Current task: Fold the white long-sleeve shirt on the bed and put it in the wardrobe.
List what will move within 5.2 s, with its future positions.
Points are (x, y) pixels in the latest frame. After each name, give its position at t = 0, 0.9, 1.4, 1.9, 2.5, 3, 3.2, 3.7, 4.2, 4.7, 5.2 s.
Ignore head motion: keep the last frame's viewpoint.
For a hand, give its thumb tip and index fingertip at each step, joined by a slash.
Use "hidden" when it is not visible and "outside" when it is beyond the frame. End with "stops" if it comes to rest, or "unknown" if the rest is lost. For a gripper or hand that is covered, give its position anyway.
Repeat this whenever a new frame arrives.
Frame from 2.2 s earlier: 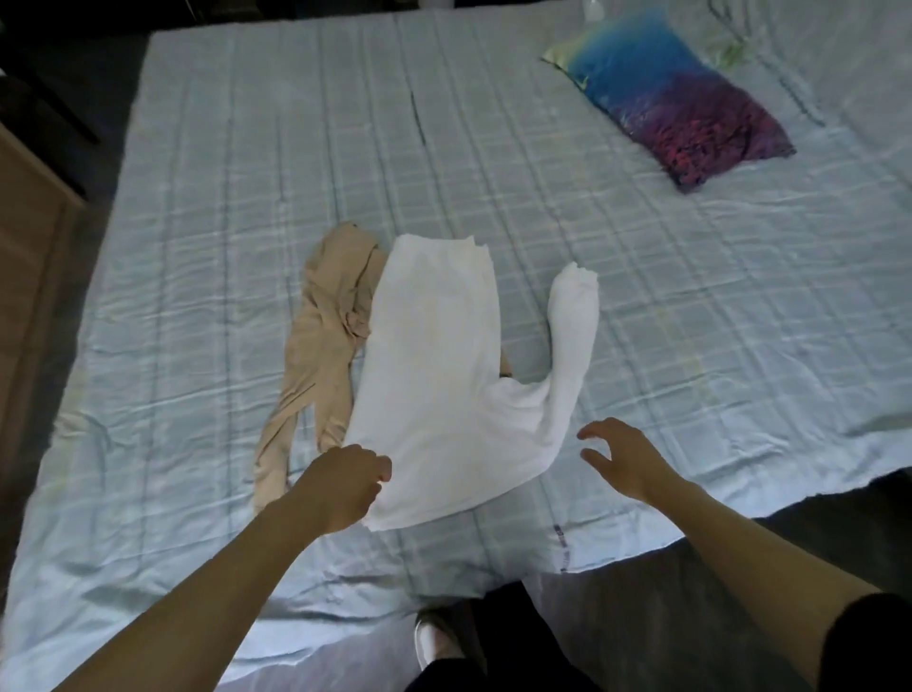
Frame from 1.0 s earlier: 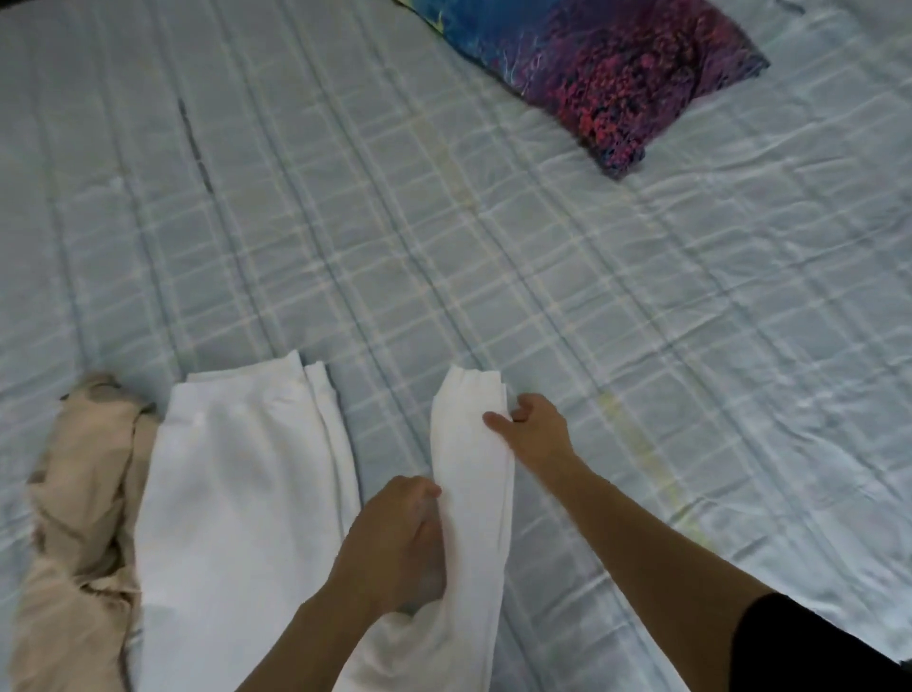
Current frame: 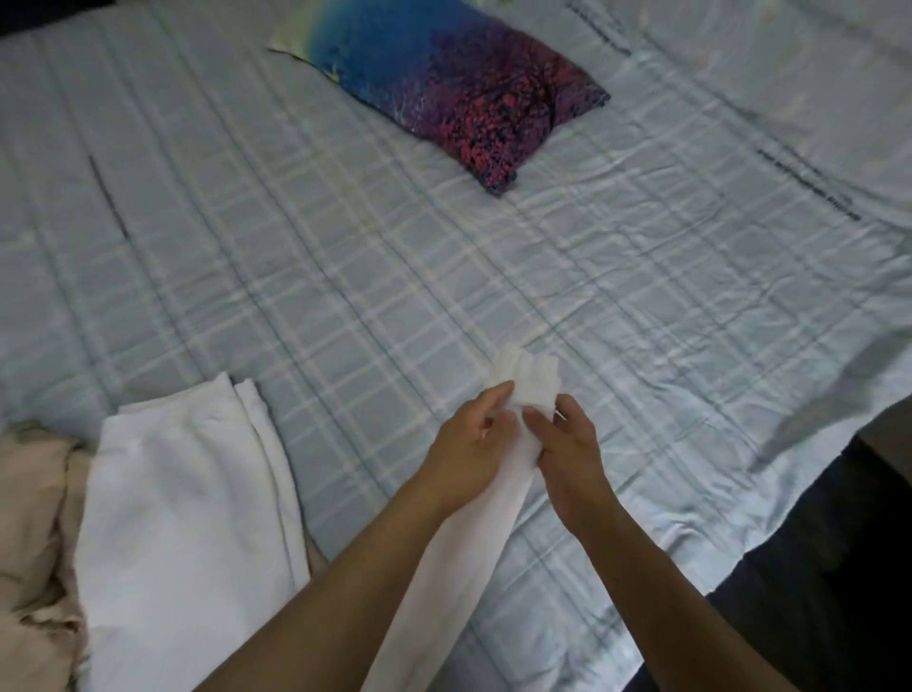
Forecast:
white long-sleeve shirt: (221, 585) (145, 657) (239, 559) (278, 544) (278, 544) (278, 544) (272, 540) (251, 533) (247, 494) (268, 487) (265, 484)
left hand: (512, 406)/(514, 379) outside (51, 449)/(26, 434) (176, 560)/(158, 507) outside outside outside outside (52, 653)/(22, 600) (76, 460)/(42, 453) (124, 537)/(81, 539)
right hand: (524, 410)/(524, 407) (34, 584)/(56, 535) (159, 456)/(184, 412) (197, 558)/(195, 497) outside outside outside outside (194, 571)/(201, 589) (193, 427)/(227, 394) (223, 528)/(283, 472)

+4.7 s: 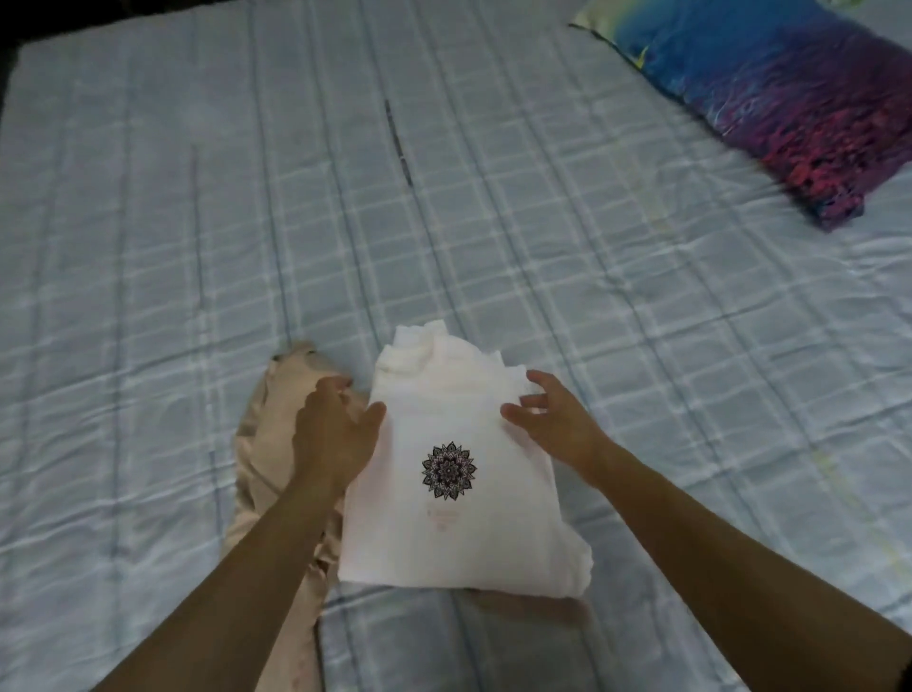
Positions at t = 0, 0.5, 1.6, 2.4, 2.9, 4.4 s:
white long-sleeve shirt: (456, 471) (454, 468) (493, 566) (489, 520) (499, 499) outside
left hand: (381, 405)/(346, 386) (400, 498)/(351, 482) outside (376, 666)/(408, 633) (444, 492)/(457, 452) unknown
right hand: (498, 407)/(517, 379) (500, 527)/(551, 481) outside/(585, 687) (589, 645)/(574, 601) (553, 497)/(552, 453) unknown

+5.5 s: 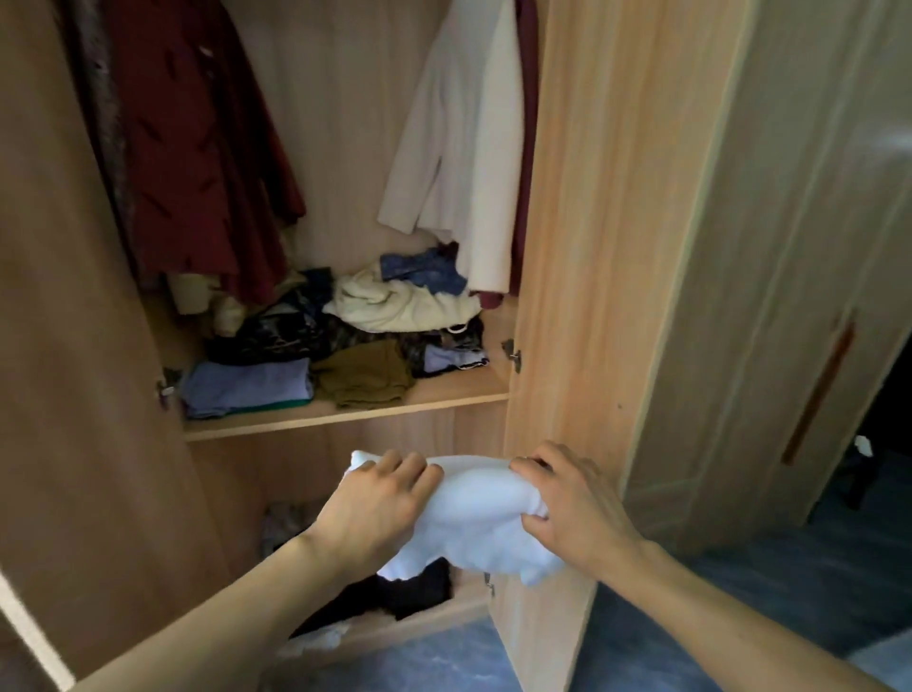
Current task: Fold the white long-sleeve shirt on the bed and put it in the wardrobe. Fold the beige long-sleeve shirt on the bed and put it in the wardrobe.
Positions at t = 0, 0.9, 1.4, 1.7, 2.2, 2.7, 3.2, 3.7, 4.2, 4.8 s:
white long-sleeve shirt: (470, 517) (386, 337) (368, 298) (370, 367) (362, 357) (362, 357) (362, 357) (362, 357) hidden hidden
left hand: (381, 529)/(412, 492) (335, 342)/(354, 319) (339, 315)/(348, 304) (332, 407)/(349, 385) (364, 361)/(361, 360) (368, 356)/(362, 351) (436, 364)/(443, 357) (535, 431)/(557, 422) outside outside
right hand: (532, 524)/(516, 477) (420, 342)/(413, 318) (396, 327)/(393, 300) (395, 396)/(387, 371) (373, 349)/(377, 350) (376, 352)/(383, 350) (445, 358)/(467, 352) (537, 437)/(577, 443) outside unknown

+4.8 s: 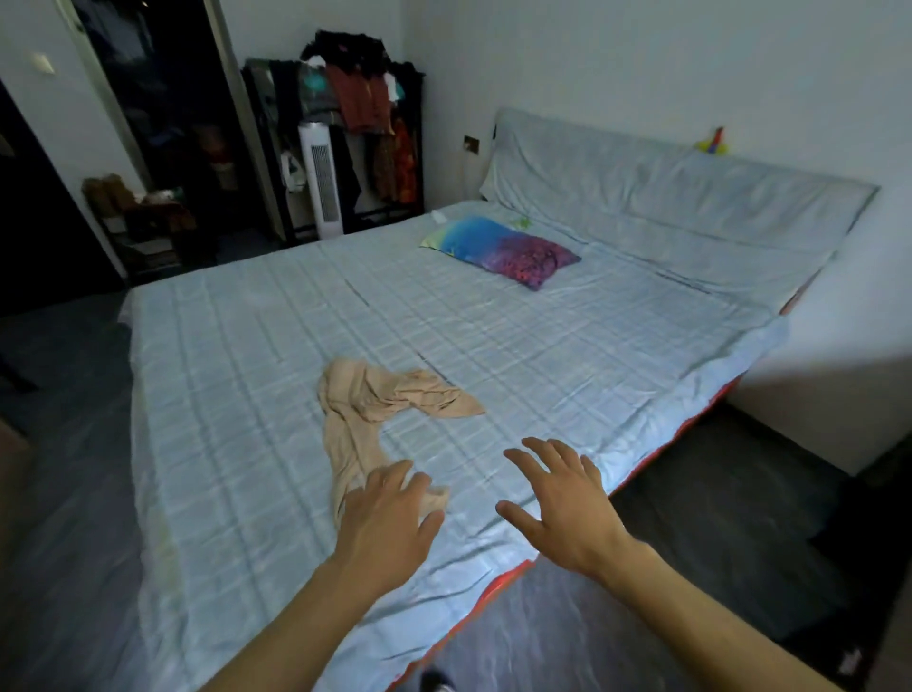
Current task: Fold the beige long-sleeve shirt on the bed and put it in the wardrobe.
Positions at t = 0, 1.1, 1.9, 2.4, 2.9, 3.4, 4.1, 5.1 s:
beige long-sleeve shirt: (370, 399) (370, 399) (370, 399) (370, 398) (378, 357) (420, 291) (441, 324) (428, 354)
left hand: (439, 509)/(429, 480) (406, 420)/(384, 422) (370, 395)/(359, 388) (355, 399)/(357, 397) (344, 318)/(349, 309) (344, 277)/(352, 267) (360, 312)/(364, 305) (386, 324)/(382, 322)
right hand: (501, 499)/(505, 447) (455, 377)/(443, 364) (401, 377)/(396, 378) (412, 404)/(401, 399) (410, 331)/(412, 332) (436, 237)/(435, 238) (451, 271)/(451, 273) (457, 311)/(455, 313)

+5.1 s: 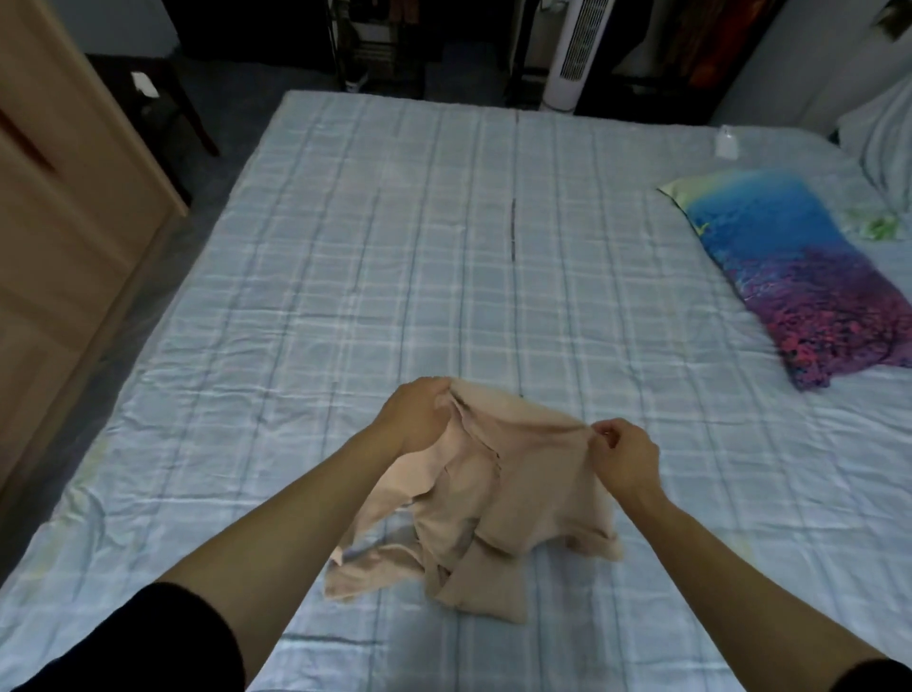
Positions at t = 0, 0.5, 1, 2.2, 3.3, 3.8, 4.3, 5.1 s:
beige long-sleeve shirt: (484, 492) (472, 471) (465, 470) outside hidden hidden hidden hidden
left hand: (444, 403)/(449, 383) (432, 468)/(425, 459) (432, 513)/(430, 503) (526, 532)/(663, 534) unknown
right hand: (598, 438)/(593, 432) (536, 460)/(535, 445) (500, 483)/(495, 483) (528, 563)/(526, 544) outside unknown

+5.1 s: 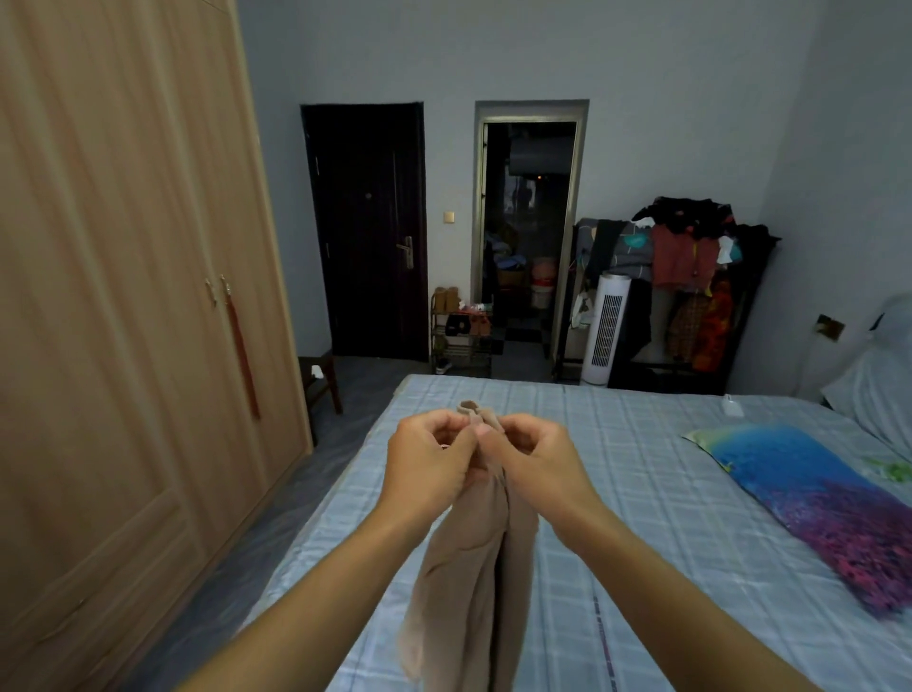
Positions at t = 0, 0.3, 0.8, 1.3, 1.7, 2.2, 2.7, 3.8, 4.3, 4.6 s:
beige long-sleeve shirt: (473, 578) (489, 579) (493, 581) (476, 573) (468, 572) (506, 566) (464, 567) (473, 601) (479, 596) (504, 565)
left hand: (477, 426)/(490, 436) (466, 432)/(475, 427) (507, 455)/(488, 455) (495, 438)/(501, 435) (492, 431)/(493, 425) (465, 418)/(463, 414) (467, 421)/(475, 416) (496, 462)/(503, 459) (458, 450)/(458, 446) (465, 411)/(459, 403)
right hand: (478, 427)/(475, 437) (485, 442)/(480, 439) (501, 446)/(498, 435) (512, 501)/(513, 469) (498, 545)/(489, 510) (540, 493)/(552, 490) (548, 504)/(550, 505) (502, 567)/(491, 542) (514, 540)/(519, 540) (568, 444)/(575, 450)

